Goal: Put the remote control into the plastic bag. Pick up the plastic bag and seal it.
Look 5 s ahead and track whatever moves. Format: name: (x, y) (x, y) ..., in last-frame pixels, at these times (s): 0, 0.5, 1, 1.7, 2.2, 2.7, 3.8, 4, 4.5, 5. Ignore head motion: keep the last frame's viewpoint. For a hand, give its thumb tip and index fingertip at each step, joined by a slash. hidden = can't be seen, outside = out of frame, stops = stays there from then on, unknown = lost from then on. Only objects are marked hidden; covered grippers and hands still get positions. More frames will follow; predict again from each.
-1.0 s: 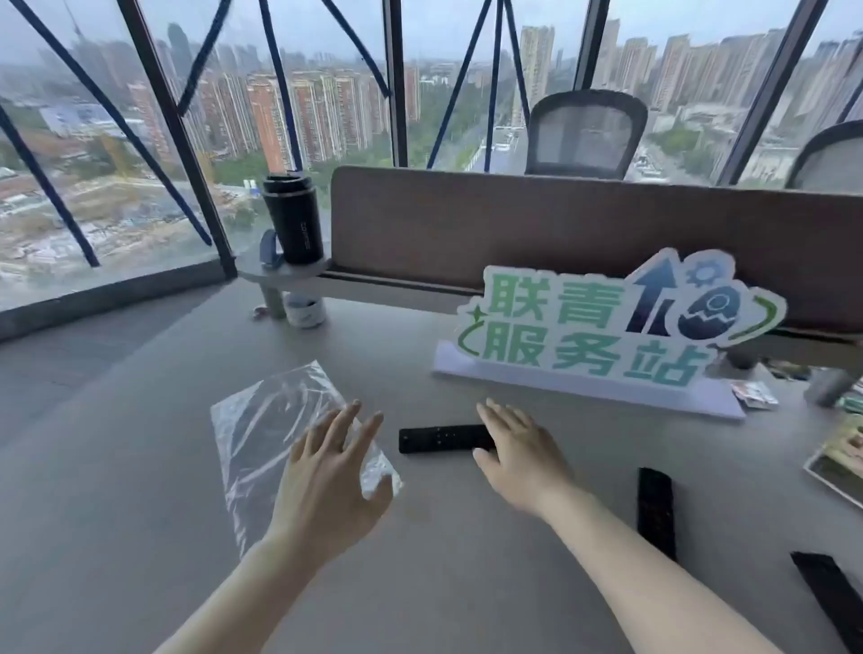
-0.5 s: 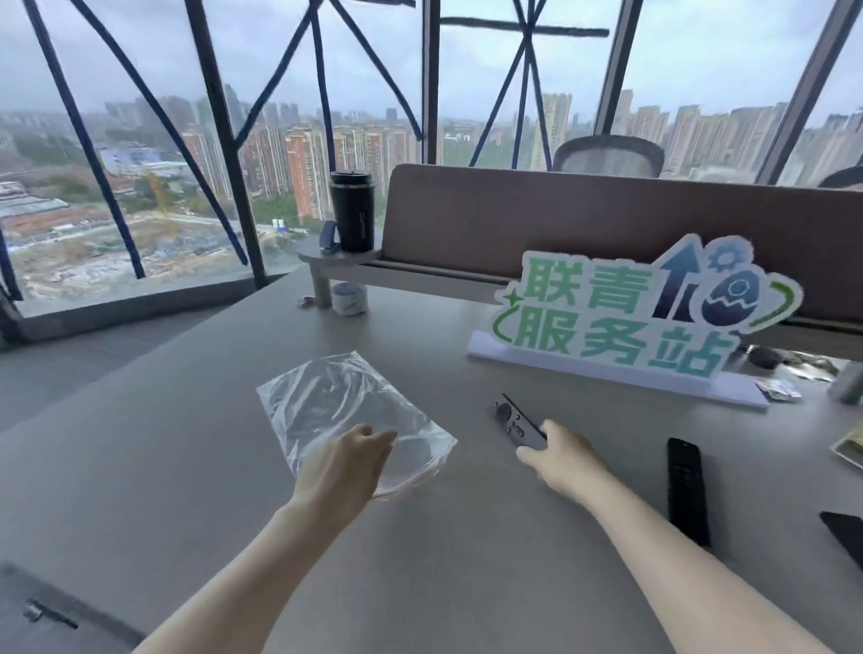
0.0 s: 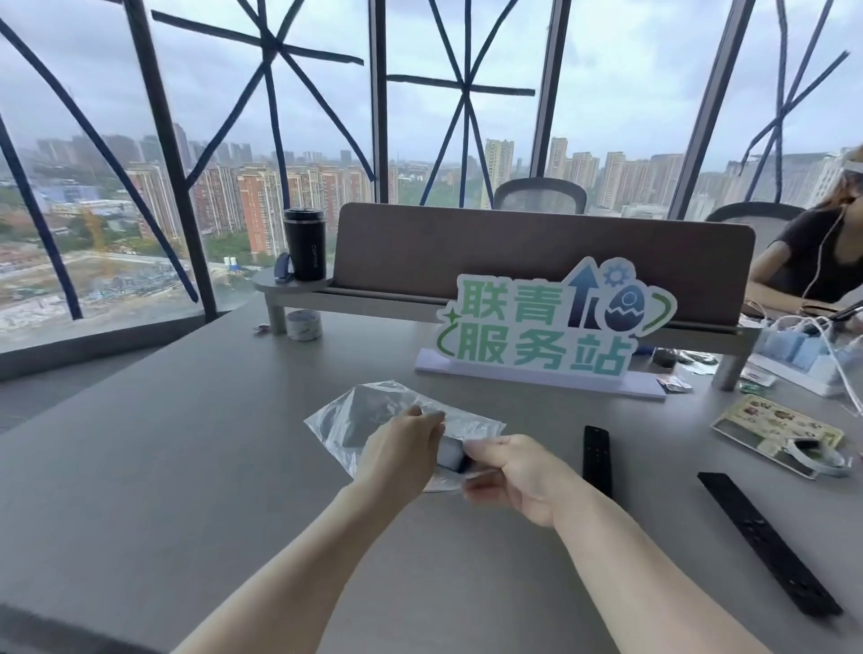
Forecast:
clear zip plastic bag: (394, 432) (420, 449) (450, 450) (472, 477) (460, 478) (453, 486) (612, 520) (651, 521) (736, 531) (728, 533)
medium black remote control: (597, 461) (592, 462) (595, 516) (520, 515) hidden hidden hidden hidden hidden hidden
long black remote control: (769, 539) (769, 539) (769, 539) (746, 524) (548, 531) (478, 490) (610, 563) (645, 562) (671, 576) (658, 574)
left hand: (437, 422)/(439, 425) (477, 443)/(483, 439) (524, 424)/(526, 436) (539, 469)/(545, 458) (518, 467)/(514, 483) (482, 520)/(494, 501) (469, 386)/(479, 384) (491, 379)/(492, 388) (599, 343)/(610, 357) (612, 340)/(627, 362)
right hand: (462, 452)/(456, 463) (589, 488)/(616, 507) (650, 531)/(679, 558) (781, 558)/(813, 578) (579, 549)/(601, 584) (535, 494)/(535, 478) (668, 353)/(648, 361) (728, 355)/(727, 368) (643, 339)/(635, 347) (633, 341)/(639, 356)

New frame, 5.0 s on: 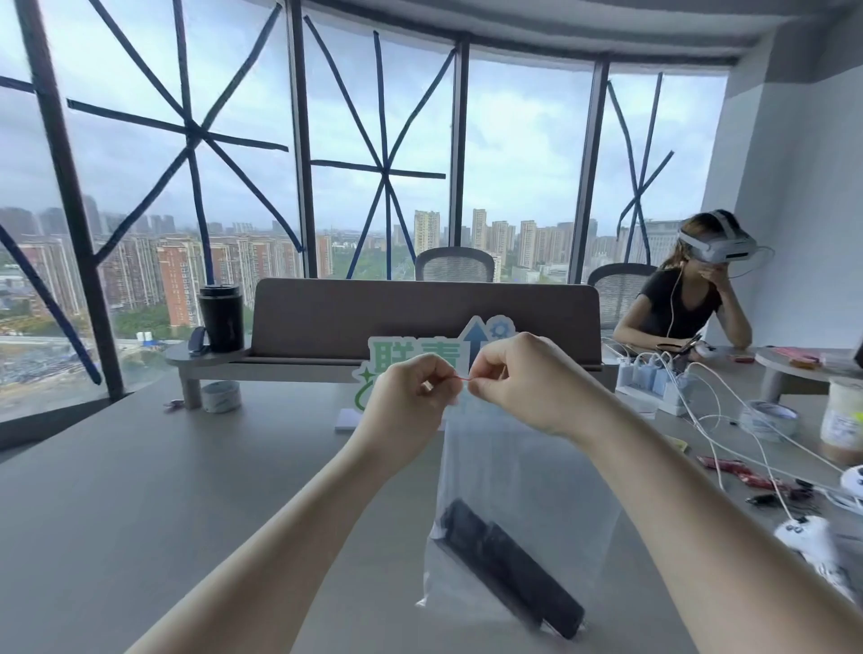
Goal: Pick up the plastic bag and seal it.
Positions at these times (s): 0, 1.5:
clear zip plastic bag: (519, 510) (330, 468)
long black remote control: (526, 576) (332, 538)
left hand: (453, 381)/(459, 396) (247, 369)/(258, 369)
right hand: (467, 380)/(471, 391) (399, 360)/(427, 377)

